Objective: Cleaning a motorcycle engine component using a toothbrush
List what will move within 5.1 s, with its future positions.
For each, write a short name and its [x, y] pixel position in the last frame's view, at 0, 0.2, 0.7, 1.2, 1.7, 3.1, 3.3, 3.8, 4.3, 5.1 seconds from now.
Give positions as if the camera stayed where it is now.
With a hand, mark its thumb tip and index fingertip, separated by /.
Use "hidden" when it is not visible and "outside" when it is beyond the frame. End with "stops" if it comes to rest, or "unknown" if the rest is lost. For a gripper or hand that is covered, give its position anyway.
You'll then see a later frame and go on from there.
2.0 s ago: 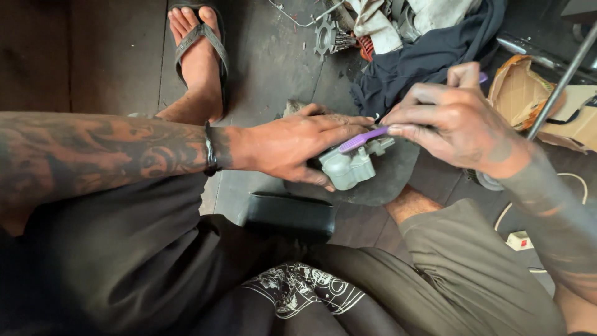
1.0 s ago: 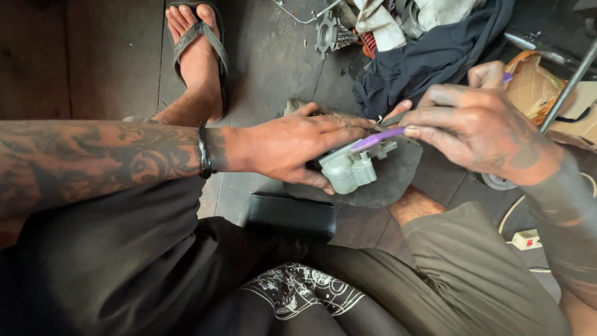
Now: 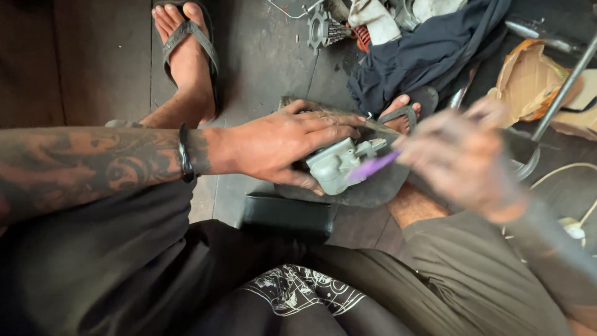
purple toothbrush: [403, 151] [403, 167] [413, 149] [478, 104] outside [514, 130] [473, 127] [450, 117] [490, 149] [444, 166]
gray metal carburetor body: [340, 165] [340, 167] [335, 166] [327, 170] [320, 189] [401, 232] [362, 158] [372, 88] [365, 107] [362, 128]
left hand: [310, 196]/[349, 129] [307, 193]/[348, 131] [306, 197]/[346, 131] [309, 205]/[352, 136] [294, 208]/[351, 176] [430, 275]/[410, 192] [387, 196]/[373, 131] [379, 127]/[360, 73] [378, 152]/[370, 104] [363, 152]/[379, 135]
right hand: [403, 155]/[396, 151] [387, 172]/[380, 163] [411, 154]/[409, 143] [471, 108]/[472, 104] outside [496, 138]/[501, 133] [456, 130]/[463, 125] [447, 116]/[445, 116] [443, 140]/[451, 131] [405, 154]/[413, 153]

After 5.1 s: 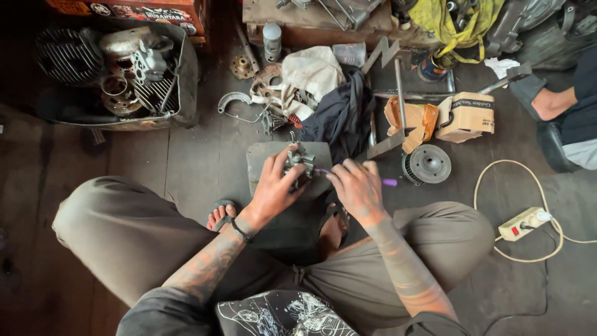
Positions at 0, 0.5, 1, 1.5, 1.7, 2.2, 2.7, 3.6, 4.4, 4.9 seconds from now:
purple toothbrush: [353, 177] [350, 182] [387, 170] [340, 169] [356, 148] [336, 164] [340, 160] [337, 190] [323, 210] [322, 214]
gray metal carburetor body: [298, 166] [298, 166] [291, 162] [284, 155] [286, 154] [293, 170] stops
left hand: [307, 182]/[306, 166] [302, 184]/[305, 167] [297, 181]/[293, 155] [298, 174]/[276, 155] [297, 174]/[278, 155] [289, 191]/[287, 163] [289, 190]/[283, 160] stops
right hand: [328, 175]/[334, 175] [329, 178]/[333, 179] [370, 169]/[376, 169] [332, 172]/[328, 166] [346, 148]/[343, 144] [323, 168]/[318, 168] [330, 162]/[327, 158] [327, 183]/[328, 183] [314, 200]/[317, 201] [314, 207]/[316, 206]

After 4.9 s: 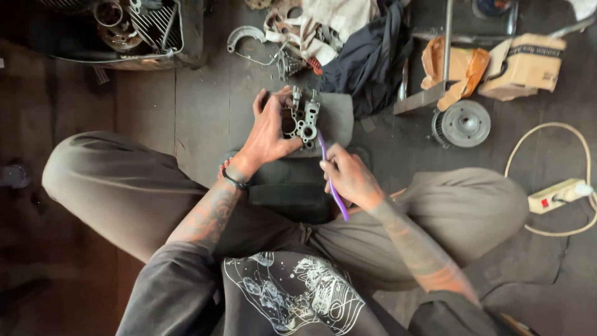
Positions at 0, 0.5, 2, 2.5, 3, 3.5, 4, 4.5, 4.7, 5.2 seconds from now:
purple toothbrush: [330, 174] [366, 117] [388, 103] [342, 122] [368, 98] [359, 105] [357, 106] [342, 111] [334, 120] [339, 119]
gray metal carburetor body: [302, 119] [302, 115] [314, 129] [309, 128] stops
left hand: [300, 143]/[291, 107] [314, 142]/[290, 93] [307, 150]/[309, 105] [306, 153]/[301, 107] [306, 152]/[298, 110] [306, 151]/[298, 110] [308, 150]/[298, 110] [307, 151]/[298, 110] [306, 152]/[295, 105] [305, 151]/[295, 101]
right hand: [323, 166]/[325, 164] [368, 125]/[367, 121] [369, 106]/[371, 104] [326, 127]/[325, 121] [353, 97]/[353, 93] [339, 103]/[339, 100] [337, 105]/[338, 102] [322, 113]/[325, 111] [314, 123]/[313, 122] [321, 124]/[321, 122]

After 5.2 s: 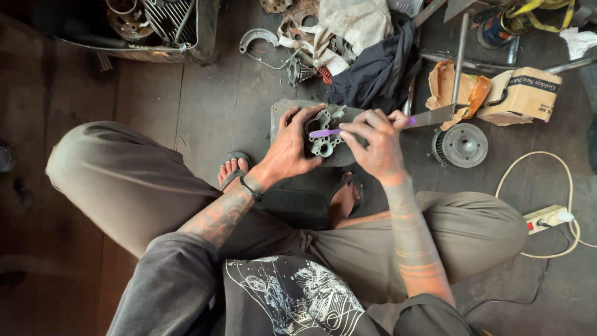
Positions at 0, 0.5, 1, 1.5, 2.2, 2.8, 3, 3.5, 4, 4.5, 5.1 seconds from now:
purple toothbrush: [358, 128] [377, 121] [385, 113] [375, 121] [382, 116] [372, 127] [366, 134] [383, 126] [369, 134] [363, 132] [377, 125]
right hand: [339, 132]/[339, 130] [355, 124]/[355, 122] [368, 113]/[370, 109] [354, 122]/[357, 120] [361, 115]/[362, 114] [352, 130]/[353, 130] [343, 138]/[345, 136] [362, 129]/[365, 126] [349, 137]/[353, 136] [339, 139]/[346, 140] [351, 125]/[358, 130]

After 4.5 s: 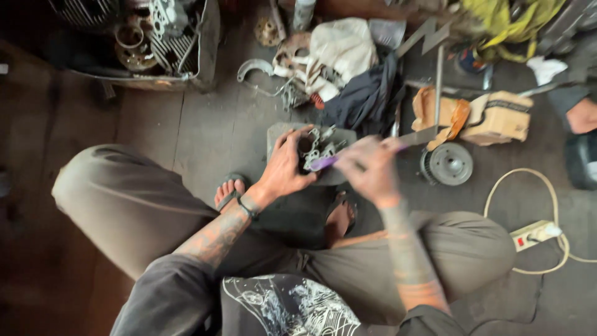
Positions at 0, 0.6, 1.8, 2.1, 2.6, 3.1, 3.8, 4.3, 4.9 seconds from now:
purple toothbrush: [354, 154] [367, 147] [382, 139] [366, 154] [370, 157] [369, 149] [383, 143] [359, 156] [360, 156]
left hand: [315, 177]/[308, 139] [315, 176]/[305, 134] [315, 170]/[303, 118] [317, 171]/[301, 118] [317, 171]/[304, 127] stops
right hand: [333, 161]/[339, 161] [343, 147]/[350, 152] [365, 139]/[371, 139] [347, 153]/[353, 154] [351, 155]/[356, 158] [350, 148]/[355, 150] [362, 139]/[369, 139] [337, 158]/[336, 155] [336, 158]/[338, 157]

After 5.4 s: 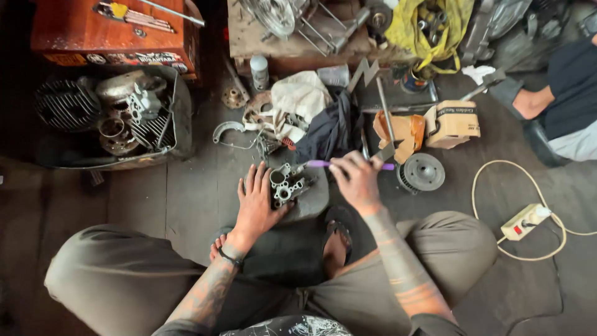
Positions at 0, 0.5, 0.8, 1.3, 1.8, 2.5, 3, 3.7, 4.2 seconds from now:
purple toothbrush: [347, 165] [324, 186] [325, 188] [351, 166] [325, 192] [331, 182] [340, 166] [334, 182] [345, 172]
right hand: [330, 167]/[330, 165] [305, 191]/[305, 190] [305, 195]/[305, 191] [332, 167]/[334, 166] [306, 199]/[305, 196] [309, 187]/[312, 190] [322, 168]/[325, 173] [310, 185]/[316, 190] [326, 172]/[329, 174]

